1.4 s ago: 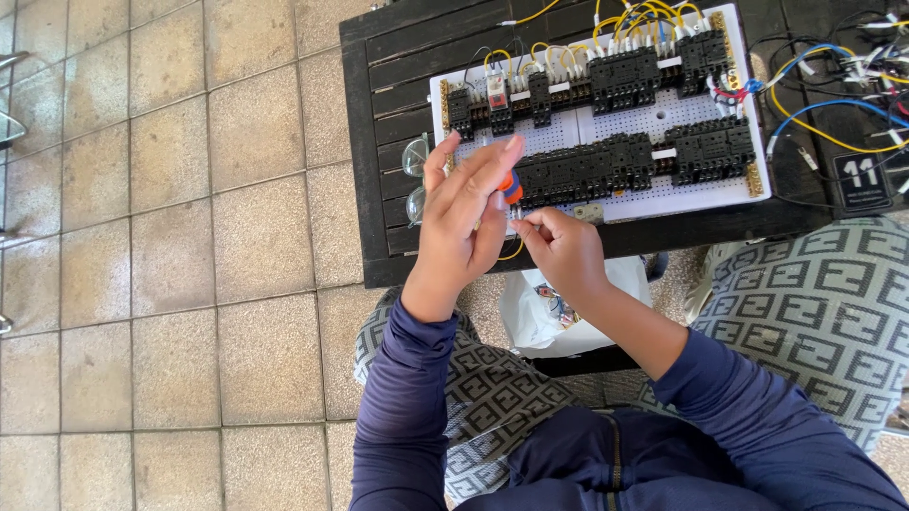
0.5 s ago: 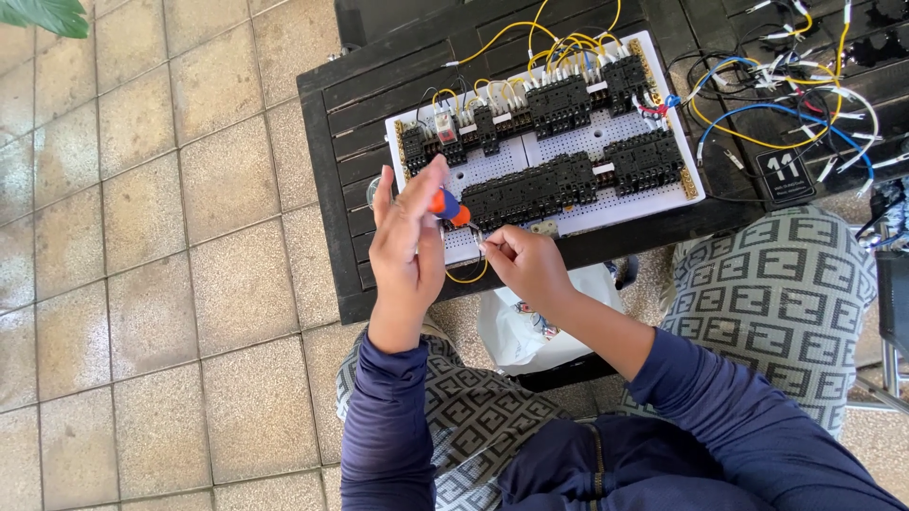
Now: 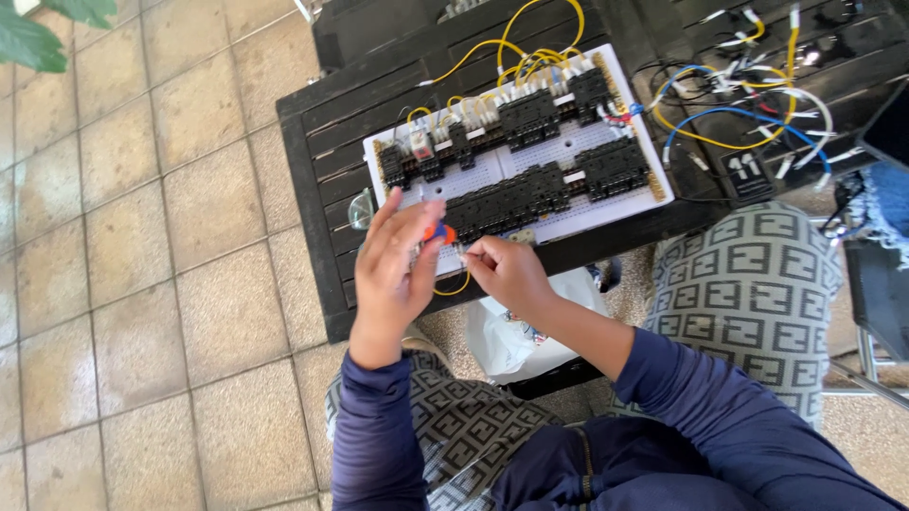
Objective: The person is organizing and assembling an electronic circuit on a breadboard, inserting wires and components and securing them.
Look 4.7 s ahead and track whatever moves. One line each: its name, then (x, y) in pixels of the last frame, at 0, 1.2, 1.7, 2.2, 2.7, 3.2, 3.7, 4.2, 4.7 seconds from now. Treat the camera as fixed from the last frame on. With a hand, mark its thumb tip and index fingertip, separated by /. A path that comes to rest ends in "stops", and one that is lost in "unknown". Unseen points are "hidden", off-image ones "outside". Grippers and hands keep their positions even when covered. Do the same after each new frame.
orange and blue screwdriver: (438, 231) (445, 225) (432, 234) (429, 236) (380, 229) (382, 224) (365, 223) (376, 223) (380, 241)
short blue wire: hidden hidden hidden hidden (698, 36) (590, 244) (486, 306) (470, 288) (468, 285)
left hand: (443, 236)/(439, 205) (448, 234)/(437, 206) (437, 245)/(425, 232) (437, 248)/(424, 239) (386, 234)/(363, 213) (388, 229)/(372, 205) (359, 230)/(355, 198) (387, 223)/(382, 202) (392, 237)/(377, 201)
right hand: (469, 260)/(469, 262) (743, 79)/(724, 61) (668, 80)/(648, 82) (677, 75)/(661, 81) (720, 18)/(709, 17) (554, 193)/(547, 189) (453, 280)/(453, 284) (445, 273)/(444, 280) (442, 268)/(448, 288)

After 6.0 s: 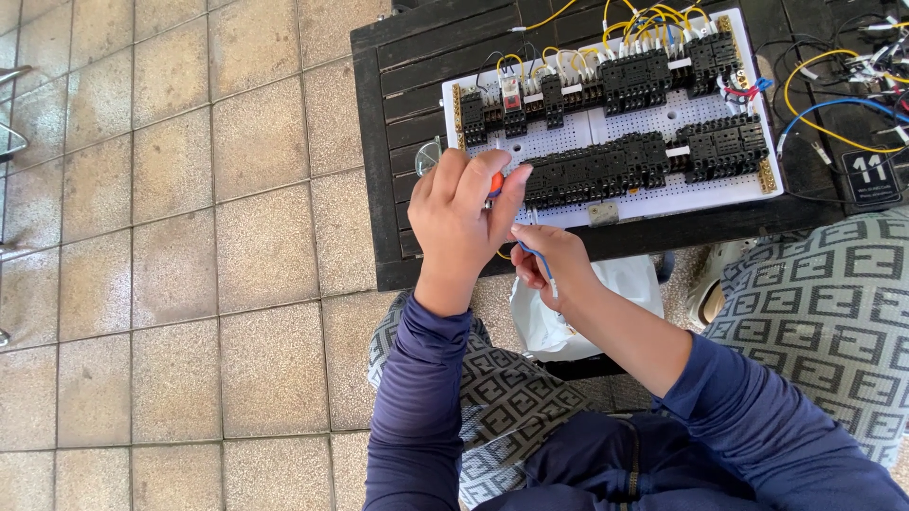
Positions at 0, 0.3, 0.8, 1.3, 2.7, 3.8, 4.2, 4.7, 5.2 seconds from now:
orange and blue screwdriver: (496, 185) (486, 172) (491, 158) (487, 161) (485, 170) (487, 159) (493, 184) (477, 166) (466, 165)
left hand: (522, 172)/(505, 156) (495, 165)/(504, 134) (504, 158)/(502, 119) (511, 158)/(498, 128) (518, 158)/(491, 140) (517, 158)/(482, 114) (521, 167)/(507, 145) (483, 169)/(489, 127) (473, 161)/(477, 126)

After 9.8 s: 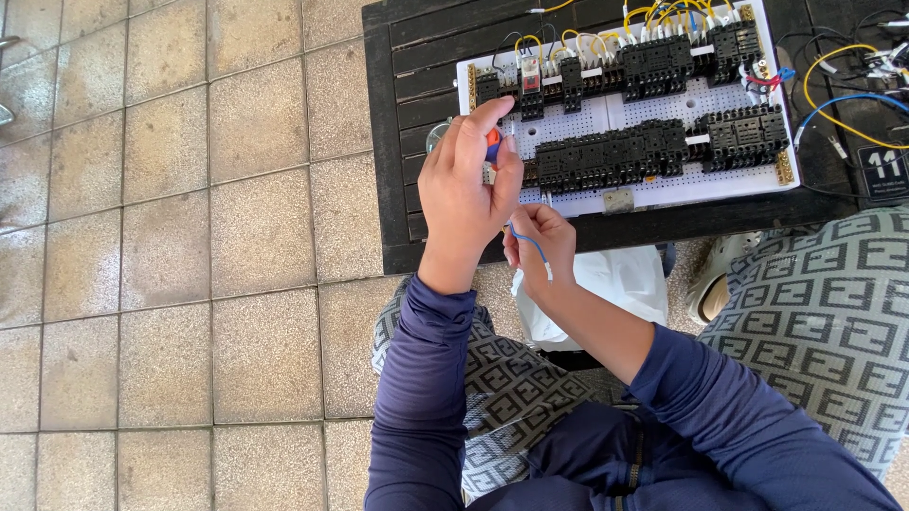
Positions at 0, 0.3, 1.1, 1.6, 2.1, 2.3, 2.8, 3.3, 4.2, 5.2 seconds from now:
orange and blue screwdriver: (493, 142) (496, 145) (503, 145) (501, 146) (500, 144) (491, 142) (500, 130) (516, 137) (508, 133) (492, 137)
short blue wire: (531, 241) (530, 243) (531, 241) (530, 242) (533, 235) (535, 231) (535, 232) (535, 233) (533, 233) (566, 208)
left hand: (503, 139)/(508, 99) (509, 146)/(514, 101) (525, 131)/(515, 103) (523, 131)/(511, 104) (524, 133)/(509, 96) (515, 134)/(495, 90) (503, 138)/(504, 97) (501, 140)/(520, 92) (523, 142)/(501, 89) (503, 137)/(481, 96)
right hand: (510, 207)/(506, 217) (512, 209)/(507, 220) (514, 206)/(513, 227) (515, 202)/(513, 226) (517, 197)/(515, 222) (514, 192)/(513, 217) (517, 193)/(515, 219) (517, 199)/(516, 218) (531, 223)/(522, 206) (579, 201)/(584, 190)

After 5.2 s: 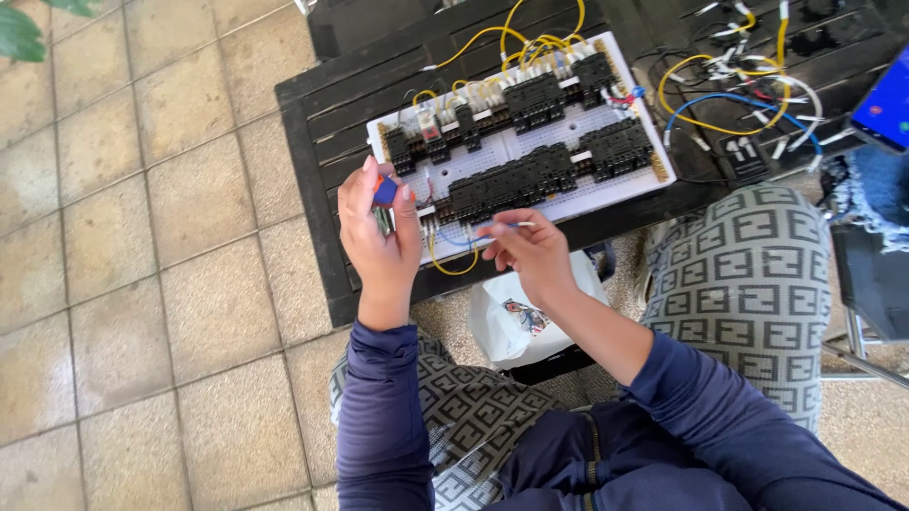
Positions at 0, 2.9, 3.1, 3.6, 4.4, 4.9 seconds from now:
orange and blue screwdriver: (386, 192) (424, 196) (425, 195) (429, 193) (465, 197) (466, 194)
short blue wire: (466, 241) (495, 260) stops
left hand: (398, 190)/(366, 160) (430, 193)/(415, 167) (433, 192)/(417, 168) (435, 190)/(422, 165) (479, 194)/(472, 163) (476, 193)/(471, 162)

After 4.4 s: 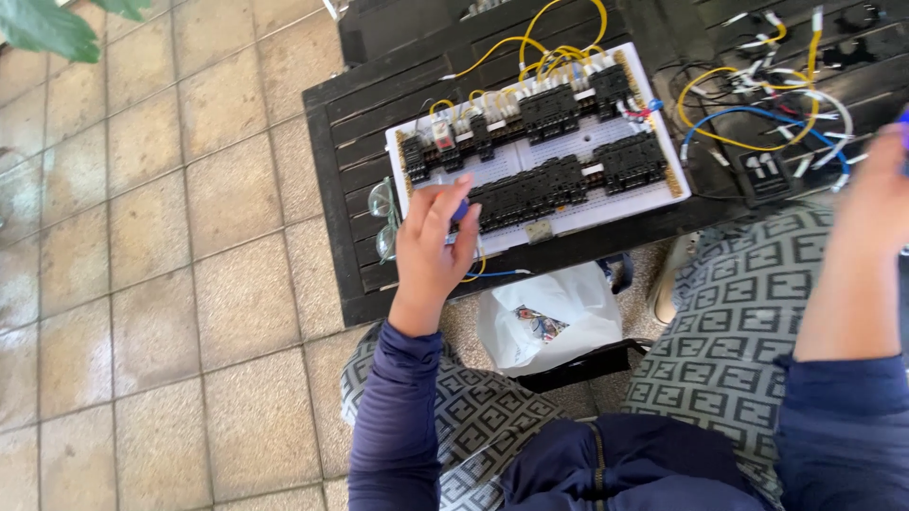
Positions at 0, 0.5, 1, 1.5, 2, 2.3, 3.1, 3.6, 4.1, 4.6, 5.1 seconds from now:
orange and blue screwdriver: (460, 210) (461, 208) (460, 209) (464, 208) (456, 211) (454, 220) (465, 222) (472, 224) (457, 213) (460, 216) (469, 218)
short blue wire: (491, 274) (491, 274) (491, 274) (493, 278) (491, 250) (479, 265) hidden hidden hidden hidden hidden
left hand: (475, 207)/(466, 179) (472, 207)/(464, 179) (465, 210)/(466, 174) (469, 208)/(474, 166) (485, 215)/(460, 170) (484, 213)/(462, 190) (479, 214)/(482, 196) (469, 222)/(482, 183) (466, 212)/(465, 174) (472, 218)/(467, 179) (478, 219)/(480, 185)
right hand: (893, 125)/(892, 144) outside (865, 168)/(871, 152) (522, 279)/(521, 273) (512, 235)/(528, 225) (504, 240)/(502, 229) (486, 244)/(490, 245) (497, 251)/(491, 248) stops

